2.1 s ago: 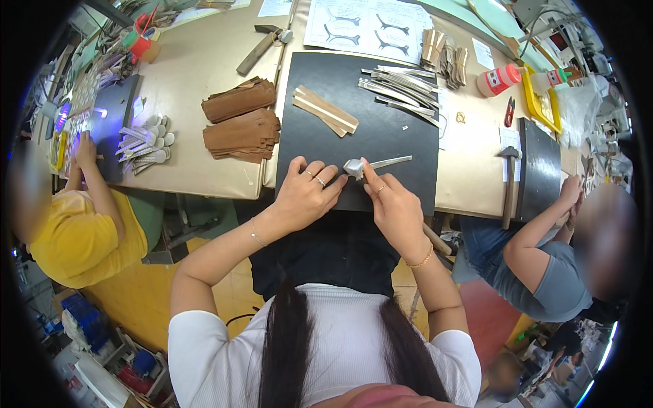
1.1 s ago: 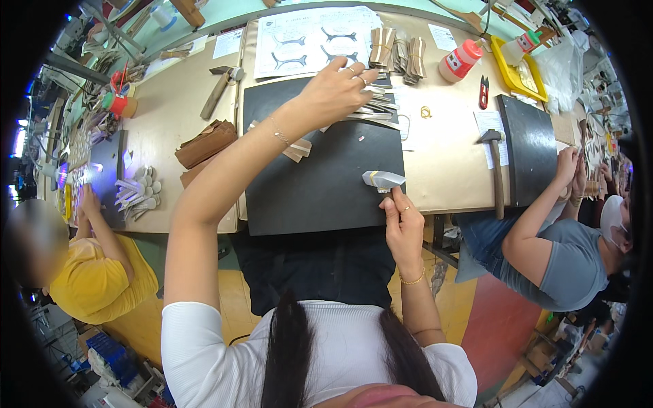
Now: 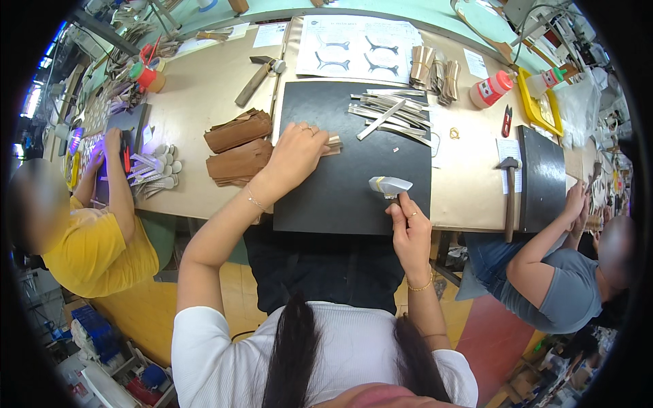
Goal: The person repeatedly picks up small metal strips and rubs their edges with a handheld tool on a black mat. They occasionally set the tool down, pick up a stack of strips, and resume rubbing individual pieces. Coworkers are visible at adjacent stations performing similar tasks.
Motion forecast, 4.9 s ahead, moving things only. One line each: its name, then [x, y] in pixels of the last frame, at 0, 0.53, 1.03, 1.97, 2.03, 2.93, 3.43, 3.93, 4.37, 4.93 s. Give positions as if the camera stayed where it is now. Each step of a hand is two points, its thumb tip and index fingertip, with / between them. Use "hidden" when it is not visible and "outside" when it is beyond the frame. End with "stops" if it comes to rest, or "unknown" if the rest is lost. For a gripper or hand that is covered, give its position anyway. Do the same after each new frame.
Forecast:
hammer with taped metal head: [391, 186] [378, 181] [335, 157] [386, 188] [383, 191] [390, 189] [385, 180] [384, 179] [378, 180] [369, 183]
tan strip with white center tape: [326, 146] [314, 153] [308, 157] [347, 200] [346, 201] [372, 186] [371, 188] [369, 189] [366, 189] [358, 191]
left hand: [325, 148]/[322, 145] [316, 149]/[306, 148] [307, 163]/[296, 170] [334, 208]/[332, 194] [337, 208]/[335, 195] [363, 192]/[372, 184] [360, 194]/[369, 184] [360, 194]/[365, 189] [355, 195]/[362, 190] [347, 198]/[355, 193]
right hand: [392, 206]/[397, 187] [383, 199]/[386, 182] [344, 177]/[343, 152] [396, 200]/[398, 175] [391, 209]/[390, 183] [396, 209]/[398, 182] [393, 199]/[393, 171] [391, 199]/[392, 172] [387, 201]/[387, 172] [380, 203]/[377, 175]

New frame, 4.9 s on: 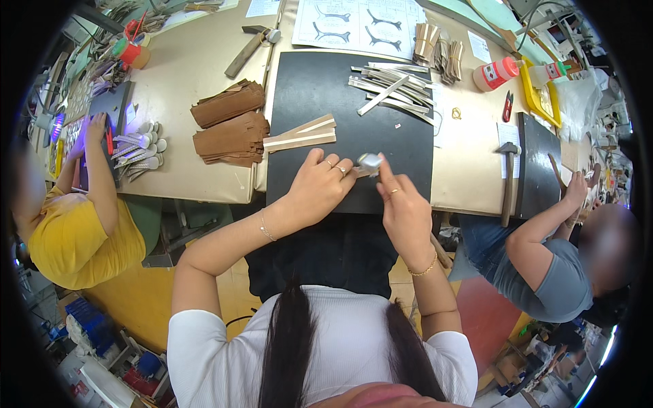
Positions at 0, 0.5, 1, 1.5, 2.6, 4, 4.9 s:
hammer with taped metal head: [369, 163] [365, 171] [360, 172] [351, 169] [342, 175] [321, 178] [407, 178]
tan strip with white center tape: [357, 171] [350, 175] [343, 177] [342, 178] [334, 181] [342, 179] [387, 170]
left hand: [345, 179]/[353, 173] [336, 182]/[345, 174] [328, 185]/[339, 176] [325, 188]/[332, 180] [315, 194]/[316, 189] [308, 195]/[309, 190] [384, 169]/[378, 166]
right hand: [380, 185]/[379, 155] [375, 191]/[371, 161] [371, 192]/[366, 162] [365, 192]/[359, 161] [357, 194]/[346, 164] [343, 196]/[330, 165] [413, 199]/[418, 178]

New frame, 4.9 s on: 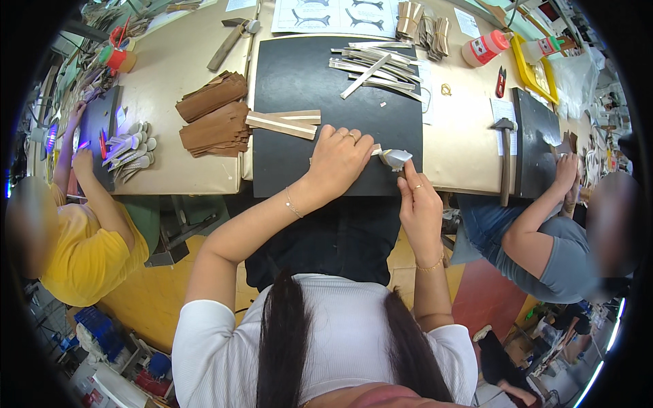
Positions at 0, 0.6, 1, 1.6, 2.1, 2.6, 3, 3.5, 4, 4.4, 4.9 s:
hammer with taped metal head: [395, 158] [395, 156] [395, 156] [396, 141] [390, 141] [379, 147] [375, 146] [363, 155] [364, 159] [356, 162] [354, 167]
tan strip with white center tape: [374, 151] [368, 152] [375, 152] [376, 151] [372, 153] [364, 156] [360, 157] [348, 161] [346, 163] [345, 163] [338, 167]
left hand: [371, 151]/[365, 148] [366, 157]/[367, 146] [365, 159]/[369, 153] [362, 163]/[369, 151] [356, 162]/[362, 157] [348, 166]/[358, 158] [344, 167]/[350, 162] [337, 170]/[343, 164] [336, 168]/[339, 163] [330, 173]/[335, 170] [324, 178]/[328, 172]
right hand: [402, 180]/[406, 158] [400, 178]/[404, 152] [401, 176]/[405, 149] [399, 165]/[404, 134] [394, 167]/[398, 135] [387, 171]/[388, 140] [381, 172]/[380, 140] [377, 175]/[373, 144] [378, 179]/[371, 149] [370, 181]/[361, 151] [368, 184]/[356, 155]

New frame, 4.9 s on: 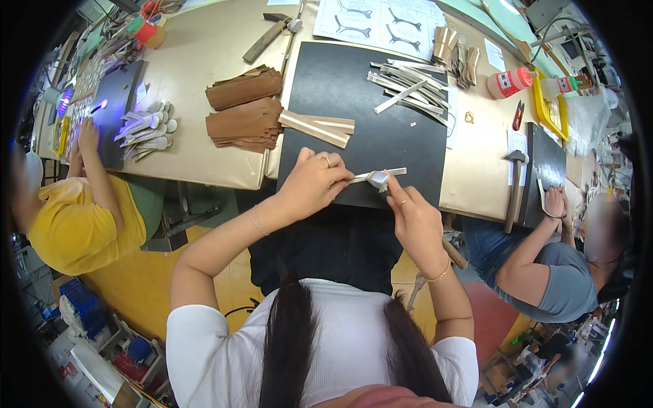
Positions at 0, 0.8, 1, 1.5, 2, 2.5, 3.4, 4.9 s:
hammer with taped metal head: [379, 180] [365, 181] [365, 174] [354, 174] [345, 178] [416, 158] [422, 173] [353, 127]
tan strip with white center tape: [361, 177] [354, 180] [354, 179] [356, 181] [366, 178] [365, 179] [353, 176] [412, 73]
tan strip with white center tape: [313, 130] [313, 130] [313, 130] [313, 130] [313, 130] [313, 130] [313, 130] [330, 140]
left hand: [346, 186]/[351, 181] [340, 187]/[341, 184] [338, 188]/[339, 185] [332, 193]/[338, 185] [330, 197]/[335, 188] [340, 190]/[345, 178] [349, 214]/[355, 187] [321, 137]/[321, 130]
right hand: [389, 198]/[382, 168] [377, 199]/[370, 170] [377, 198]/[372, 167] [366, 198]/[360, 167] [361, 199]/[351, 168] [413, 183]/[422, 153] [423, 192]/[428, 176] [362, 147]/[360, 122]

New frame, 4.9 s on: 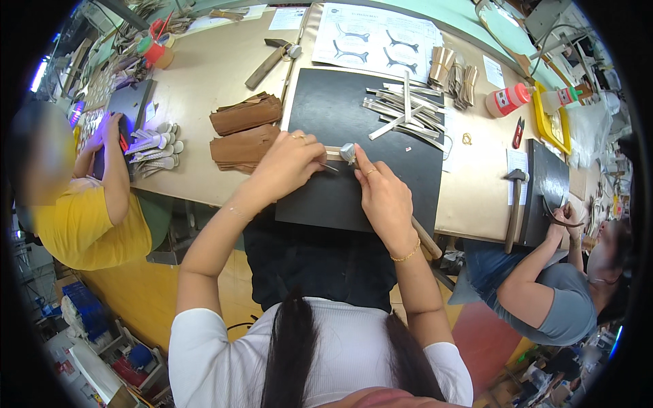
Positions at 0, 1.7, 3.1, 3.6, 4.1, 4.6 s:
hammer with taped metal head: [349, 153] [394, 185] [382, 189] [379, 191] [375, 194] [368, 191]
tan strip with white center tape: [326, 166] [379, 191] [364, 194] [360, 196] [359, 197] [354, 200]
left hand: [318, 163]/[318, 156] [365, 202]/[373, 189] [356, 198]/[361, 192] [347, 200]/[359, 192] [344, 205]/[353, 198] [339, 208]/[349, 201]
right hand: [358, 173]/[356, 148] [398, 208]/[404, 178] [391, 210]/[390, 181] [388, 212]/[385, 183] [384, 214]/[383, 185] [376, 215]/[376, 185]

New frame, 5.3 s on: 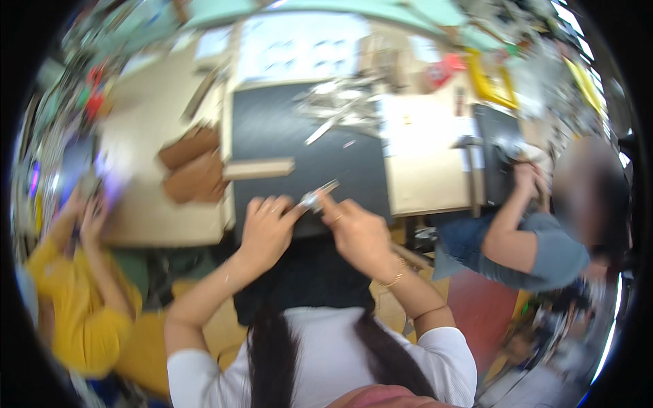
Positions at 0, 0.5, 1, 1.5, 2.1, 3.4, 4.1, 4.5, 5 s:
hammer with taped metal head: [311, 201] [332, 180] [342, 170] [341, 169] [341, 169] [344, 162] [339, 181] [336, 185] [328, 188]
tan strip with white center tape: [306, 204] [320, 186] [327, 181] [329, 180] [327, 181] [332, 182] [328, 188] [326, 189] [333, 185]
left hand: [293, 216]/[300, 208] [309, 194]/[312, 188] [318, 190]/[320, 183] [317, 191]/[322, 180] [317, 191]/[322, 181] [319, 194]/[325, 185] [317, 198]/[319, 191] [314, 200]/[316, 193] [311, 205]/[312, 198]
right hand: [328, 218]/[318, 188] [337, 200]/[339, 168] [343, 185]/[348, 166] [344, 183]/[349, 166] [344, 185]/[351, 167] [344, 179]/[346, 158] [343, 193]/[342, 169] [340, 197]/[337, 171] [334, 200]/[331, 172]

